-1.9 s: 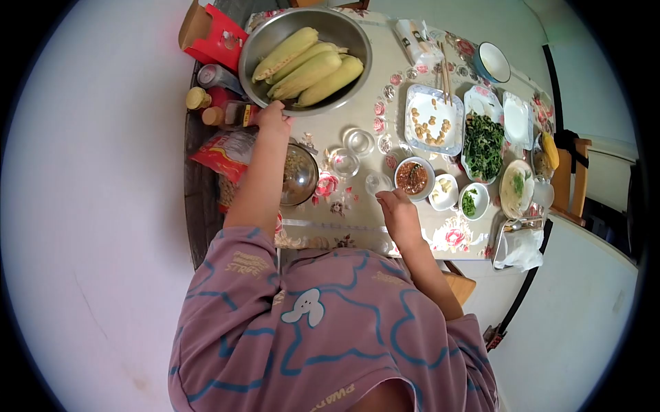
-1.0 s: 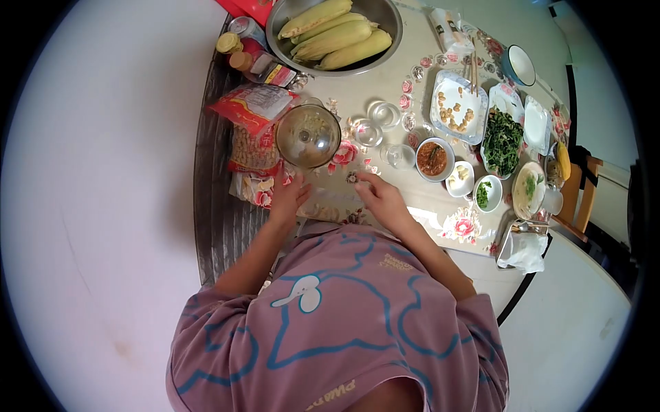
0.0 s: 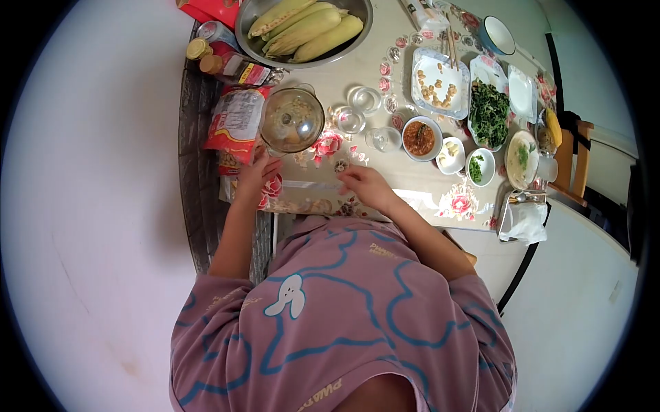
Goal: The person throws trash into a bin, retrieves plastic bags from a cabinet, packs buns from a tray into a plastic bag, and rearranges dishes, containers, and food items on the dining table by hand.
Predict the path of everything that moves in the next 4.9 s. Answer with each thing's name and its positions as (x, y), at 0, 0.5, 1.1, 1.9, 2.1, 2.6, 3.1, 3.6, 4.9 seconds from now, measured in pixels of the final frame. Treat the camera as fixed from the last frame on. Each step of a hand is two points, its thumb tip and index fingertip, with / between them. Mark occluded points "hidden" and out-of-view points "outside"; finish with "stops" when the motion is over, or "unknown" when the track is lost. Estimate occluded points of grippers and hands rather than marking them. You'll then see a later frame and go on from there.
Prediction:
clear glass mug: (386, 139) (386, 139) (386, 140) (408, 95) (383, 75) (362, 78) (365, 82) (351, 110) (341, 102)
small clear glass: (364, 100) (364, 100) (368, 93) (347, 76) stops
left hand: (265, 154)/(265, 148) (341, 161)/(346, 154) (354, 100)/(358, 98) (315, 85)/(319, 75) (225, 86)/(204, 86) (240, 79)/(228, 58) (244, 72)/(224, 52) (243, 76)/(217, 68) (336, 165)/(340, 158)
right hand: (344, 177)/(341, 173) (377, 153)/(403, 126) (380, 151)/(400, 127) (395, 109)/(419, 84) (372, 90)/(397, 63) (347, 94)/(370, 63) (353, 96)/(377, 67) (342, 122)/(362, 95) (390, 105)/(390, 106)

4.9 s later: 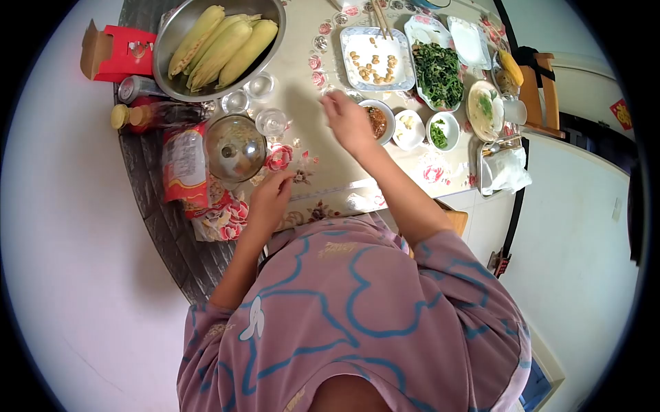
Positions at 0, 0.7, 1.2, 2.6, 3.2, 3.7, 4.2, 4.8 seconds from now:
white bowl of garlic: (408, 129) (408, 129) (407, 129) (399, 110) stops
square plate of peanuts: (376, 59) (376, 59) (376, 59) (376, 59) (376, 59) (376, 59) (376, 59) (360, 58)
left hand: (289, 182)/(291, 173) (348, 122)/(340, 114) (341, 125)/(337, 124) (367, 151)/(361, 148) (426, 143)/(418, 142) (398, 117)/(394, 116) (344, 63)/(335, 64) (329, 63)/(325, 63)
right hand: (325, 103)/(326, 103) (386, 130)/(378, 128) (415, 147)/(407, 151) (475, 138)/(463, 138) (480, 134)/(477, 135) (462, 117)/(454, 119) (452, 107)/(448, 109) (448, 109)/(446, 108)

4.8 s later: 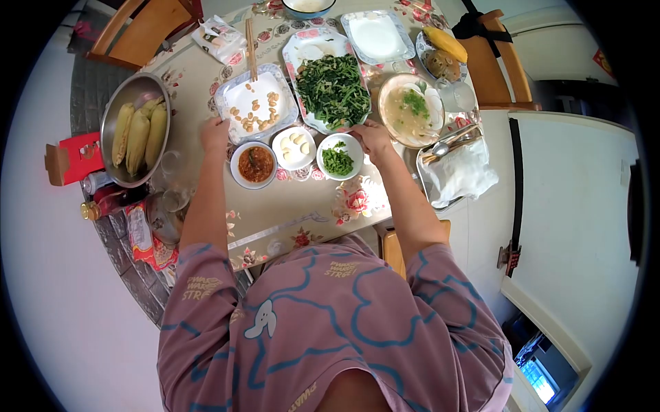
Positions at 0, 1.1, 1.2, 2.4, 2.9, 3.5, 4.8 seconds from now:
empty square plate: (377, 36) (377, 36) (377, 36) (350, 20) (271, 79) (216, 148) (292, 222)
blue patterned plate with mango and bun: (441, 57) (441, 57) (441, 57) (433, 51) (394, 46) (385, 51) (385, 51)
left hand: (225, 120)/(225, 120) (364, 71)/(363, 71) (374, 66)/(373, 65) (343, 49)/(343, 52) (279, 128)/(279, 127) (235, 200)/(235, 195) (274, 249)/(275, 252)
right hand: (354, 126)/(352, 126) (466, 141)/(457, 141) (485, 129)/(476, 130) (455, 66)/(452, 66) (423, 52)/(421, 53) (431, 41)/(424, 39) (396, 222)/(385, 226)

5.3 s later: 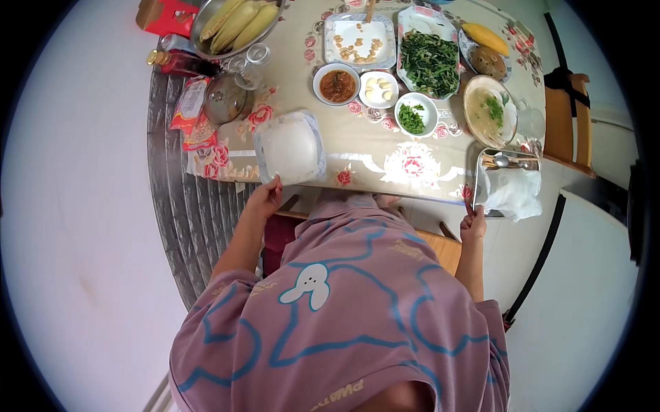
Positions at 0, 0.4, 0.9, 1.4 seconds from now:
empty square plate: (290, 147) (282, 128) stops
left hand: (274, 176)/(277, 178) (266, 153)/(267, 156) (246, 106)/(222, 98) (258, 71)/(247, 50)

